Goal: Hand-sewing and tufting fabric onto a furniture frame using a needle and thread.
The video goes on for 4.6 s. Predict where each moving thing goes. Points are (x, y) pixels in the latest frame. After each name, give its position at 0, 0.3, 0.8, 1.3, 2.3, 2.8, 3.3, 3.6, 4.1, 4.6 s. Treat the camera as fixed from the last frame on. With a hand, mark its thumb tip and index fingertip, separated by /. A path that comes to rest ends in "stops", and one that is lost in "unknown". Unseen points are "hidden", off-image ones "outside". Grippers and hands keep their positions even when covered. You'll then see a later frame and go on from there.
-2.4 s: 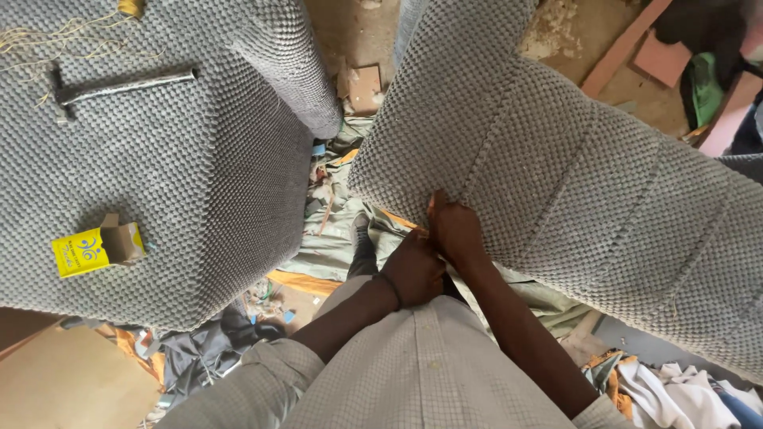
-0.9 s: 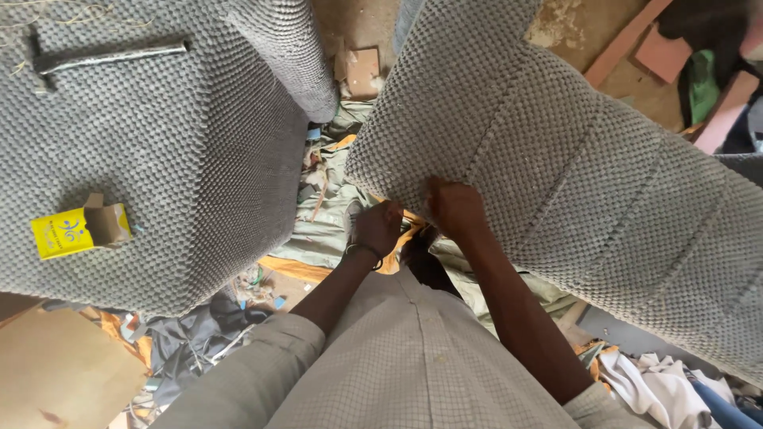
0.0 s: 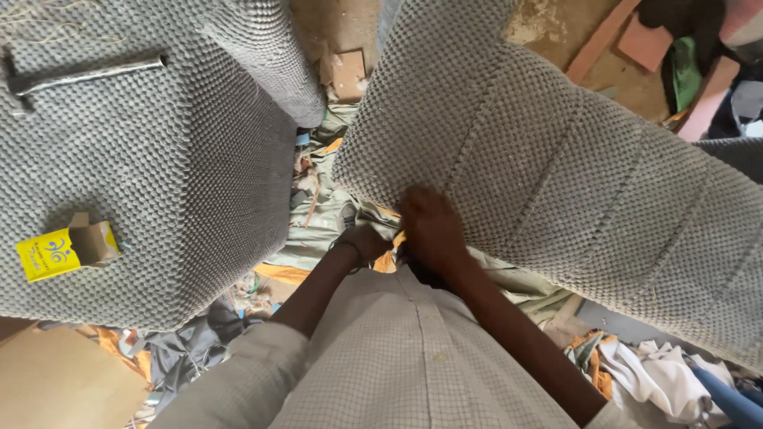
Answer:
sewing needle with thread: hidden (371, 248) (472, 176) (404, 223) (399, 224) (398, 218) (383, 232) (374, 241) (427, 261) (441, 269)
left hand: (385, 245)/(387, 242) (371, 239)/(368, 260) (423, 219)/(411, 226) (399, 236)/(383, 238) (397, 233)/(398, 230) (395, 213)/(392, 217) (402, 235)/(395, 243) (383, 256)/(380, 257) (394, 213)/(399, 220) (398, 230)/(403, 225)
right hand: (401, 217)/(404, 215) (380, 259)/(381, 259) (478, 177)/(470, 201) (413, 203)/(415, 201) (404, 212)/(409, 204) (409, 208)/(412, 204) (408, 209)/(407, 194) (384, 250)/(376, 242) (438, 252)/(429, 261) (451, 269)/(446, 273)

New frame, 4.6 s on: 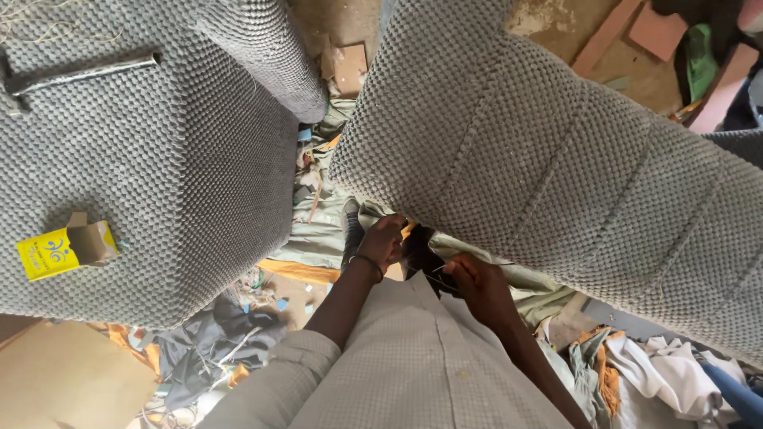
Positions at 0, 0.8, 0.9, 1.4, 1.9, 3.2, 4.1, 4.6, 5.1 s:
sewing needle with thread: (440, 267) (409, 196) (407, 197) (403, 205) (399, 213) (429, 189) (417, 203) (419, 198) (428, 197)
left hand: (398, 226)/(402, 222) (403, 222)/(397, 225) (405, 224)/(398, 226) (392, 204)/(390, 205) (399, 214)/(395, 221) (382, 203)/(385, 206) (379, 205)/(380, 206) (389, 211)/(383, 205) (392, 208)/(389, 219)
right hand: (449, 266)/(445, 271) (414, 195)/(419, 198) (409, 199)/(417, 198) (408, 217)/(414, 210) (399, 211)/(401, 206) (437, 192)/(434, 191) (423, 202)/(418, 201) (431, 204)/(426, 202) (436, 200)/(433, 198)

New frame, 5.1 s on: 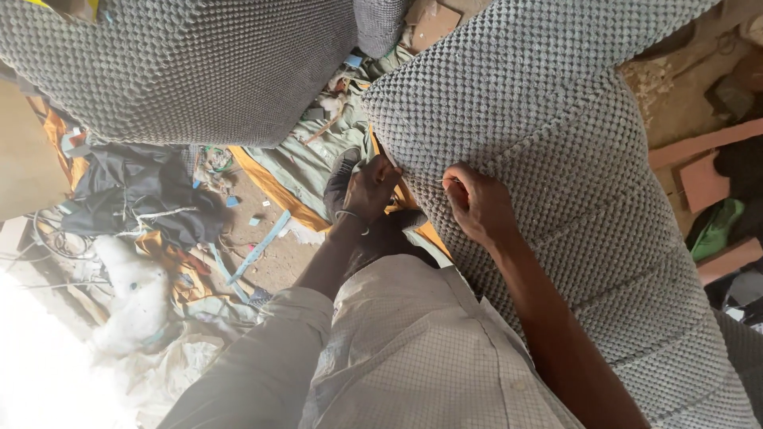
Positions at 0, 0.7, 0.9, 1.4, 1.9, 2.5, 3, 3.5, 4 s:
sewing needle with thread: (441, 181) (453, 178) (454, 175) (476, 171) (554, 191) (622, 243) hidden hidden hidden
left hand: (399, 170)/(389, 179) (407, 181)/(389, 178) (407, 180)/(388, 178) (406, 180)/(393, 174) (408, 182)/(395, 174) (498, 229)/(488, 231) (473, 203)/(453, 211) (346, 130)/(347, 105) outside
right hand: (447, 188)/(445, 186) (459, 178)/(456, 177) (459, 179)/(457, 177) (486, 173)/(482, 175) (569, 197)/(562, 198) (700, 224)/(697, 231) outside (522, 158)/(519, 158) (379, 62)/(381, 61)

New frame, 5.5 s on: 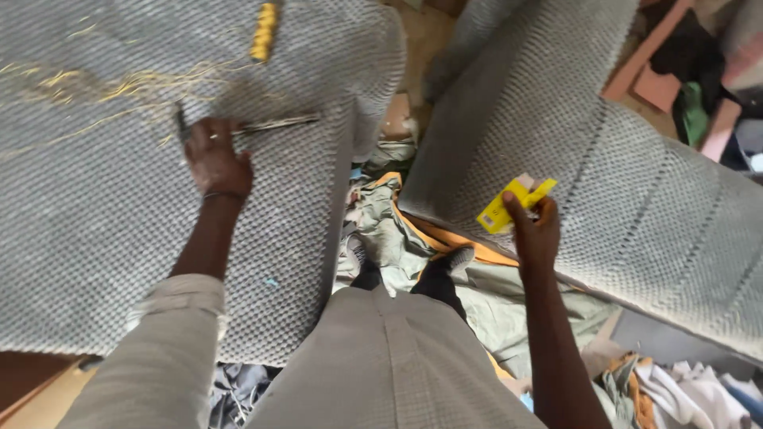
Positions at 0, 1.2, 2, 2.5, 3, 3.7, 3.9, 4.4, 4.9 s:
metal hammer: (248, 126) (624, 207) (633, 180) (633, 180) (633, 180) hidden hidden hidden hidden
small yellow cardboard box: (515, 204) (665, 268) (699, 236) (699, 236) (699, 236) hidden hidden hidden hidden
bunch of loose yellow threads: (89, 86) (89, 86) (89, 86) (89, 86) (89, 86) (89, 86) (96, 84) (104, 90) (112, 90)
left hand: (250, 154)/(236, 126) (621, 225)/(628, 200) (617, 207)/(606, 184) (588, 226)/(586, 210) (385, 154)/(374, 137) (120, 101)/(118, 71) (122, 102)/(123, 81) (142, 104)/(137, 104) (154, 105)/(144, 102)
right hand: (505, 190)/(526, 197) (658, 252)/(681, 273) (739, 240)/(734, 228) (693, 232)/(704, 229) (638, 162)/(657, 160) (344, 156)/(346, 134) (329, 127)/(336, 110) (288, 96)/(288, 71) (288, 103)/(288, 78)

